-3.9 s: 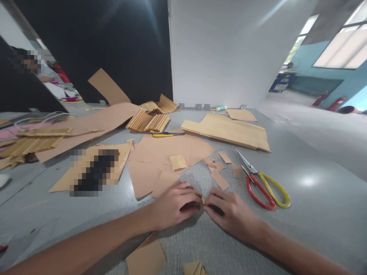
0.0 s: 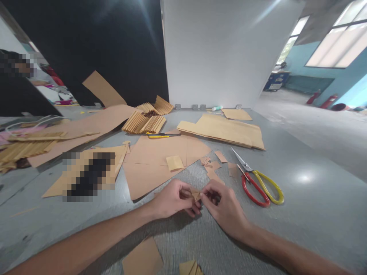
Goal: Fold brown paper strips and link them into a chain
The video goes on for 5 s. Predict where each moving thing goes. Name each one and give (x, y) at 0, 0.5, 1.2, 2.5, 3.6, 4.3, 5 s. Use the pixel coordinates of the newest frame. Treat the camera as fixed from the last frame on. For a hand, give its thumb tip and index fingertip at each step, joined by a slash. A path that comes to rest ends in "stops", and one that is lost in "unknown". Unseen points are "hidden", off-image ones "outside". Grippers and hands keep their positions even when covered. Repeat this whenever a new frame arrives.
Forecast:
small folded brown paper piece: (196, 196) (198, 197) (197, 193) (199, 195) (199, 199) (196, 196) (193, 187)
left hand: (202, 204)/(203, 206) (204, 196)/(203, 205) (205, 198)/(204, 206) (205, 201)/(204, 212) (201, 194)/(193, 208) (197, 191)/(190, 205) (192, 181)/(190, 195)
right hand: (203, 195)/(203, 202) (203, 195)/(203, 202) (203, 195)/(204, 202) (203, 193)/(202, 201) (201, 197)/(202, 201) (212, 183)/(204, 177) (210, 174)/(200, 163)

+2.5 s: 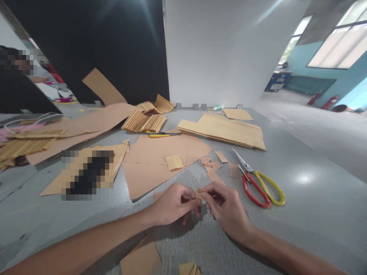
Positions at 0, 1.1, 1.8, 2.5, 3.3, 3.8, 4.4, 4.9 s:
small folded brown paper piece: (200, 196) (199, 199) (197, 196) (193, 187) (192, 188) (194, 185) (193, 186) (196, 187)
chain of linked brown paper folds: (207, 163) (207, 163) (207, 163) (205, 163) hidden hidden hidden (201, 203)
left hand: (206, 202)/(205, 212) (202, 194)/(193, 208) (197, 191)/(191, 206) (193, 181)/(190, 195) (190, 180)/(187, 199) (190, 178)/(197, 193) (199, 188)/(200, 196) (198, 189)/(197, 199)
right hand: (203, 193)/(203, 201) (201, 198)/(202, 201) (213, 183)/(205, 177) (211, 174)/(201, 162) (206, 183)/(199, 173) (203, 191)/(196, 184) (202, 191)/(192, 185) (202, 186)/(197, 182)

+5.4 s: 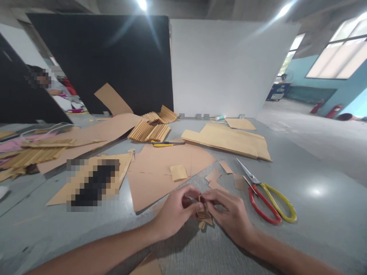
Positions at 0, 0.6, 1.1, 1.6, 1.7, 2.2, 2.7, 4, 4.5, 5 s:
chain of linked brown paper folds: (204, 218) (204, 218) (201, 218) (201, 220) (202, 221) (201, 223) (201, 226) stops
left hand: (205, 203)/(203, 200) (204, 204)/(203, 201) (201, 207)/(203, 204) (198, 206)/(206, 203) (198, 207)/(205, 203) (197, 202)/(204, 202) (199, 204)/(200, 210) (201, 197)/(200, 194) (199, 203)/(200, 192) (206, 207)/(204, 199)
right hand: (209, 201)/(204, 204) (209, 203)/(209, 210) (205, 213)/(200, 216) (205, 218)/(200, 219) (204, 218)/(198, 217) (205, 214)/(198, 212) (204, 209)/(203, 213) (203, 204)/(205, 212) (201, 200)/(204, 197) (202, 201)/(203, 200)

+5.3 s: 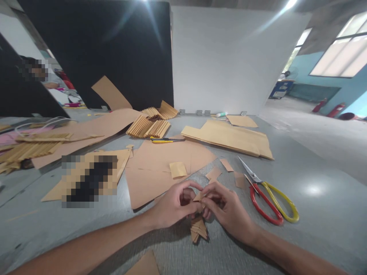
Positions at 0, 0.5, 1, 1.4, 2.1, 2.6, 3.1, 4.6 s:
left hand: (205, 207)/(204, 194) (203, 207)/(203, 187) (206, 205)/(205, 194) (201, 197)/(203, 202) (195, 201)/(199, 203) (198, 200)/(199, 207) (197, 203)/(199, 205) (199, 201)/(204, 203)
right hand: (202, 199)/(202, 198) (204, 195)/(203, 192) (204, 200)/(199, 193) (202, 203)/(197, 191) (206, 202)/(203, 193) (204, 203)/(204, 200) (204, 206)/(201, 204) (204, 195)/(203, 201)

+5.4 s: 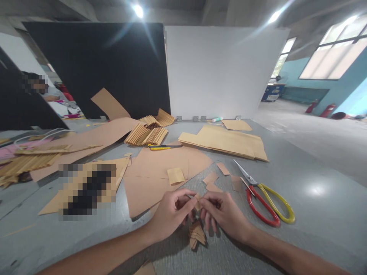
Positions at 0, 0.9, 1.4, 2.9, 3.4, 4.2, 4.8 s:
left hand: (198, 200)/(200, 198) (195, 195)/(200, 202) (201, 202)/(204, 210) (200, 203)/(198, 203) (198, 201)/(194, 201) (203, 207)/(199, 203) (197, 209)/(199, 209)
right hand: (199, 200)/(201, 215) (201, 203)/(206, 216) (206, 199)/(205, 203) (205, 207)/(196, 200) (205, 212)/(192, 201) (206, 206)/(198, 207) (204, 215)/(198, 214)

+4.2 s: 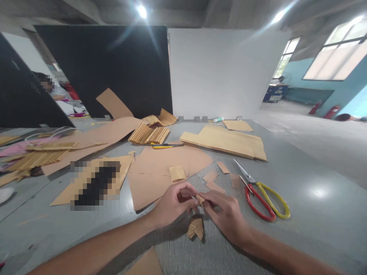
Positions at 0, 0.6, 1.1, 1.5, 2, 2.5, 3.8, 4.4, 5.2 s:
left hand: (202, 201)/(198, 197) (196, 203)/(198, 203) (192, 204)/(197, 202) (195, 202)/(200, 202) (196, 194)/(201, 196) (200, 201)/(199, 191) (198, 198)/(200, 194) (200, 196)/(204, 194) (201, 201)/(203, 194)
right hand: (205, 201)/(198, 201) (203, 209)/(197, 208) (205, 207)/(199, 210) (204, 207)/(200, 212) (204, 197)/(203, 200) (202, 194)/(204, 197) (199, 197)/(201, 201) (201, 197)/(201, 202) (203, 197)/(202, 202)

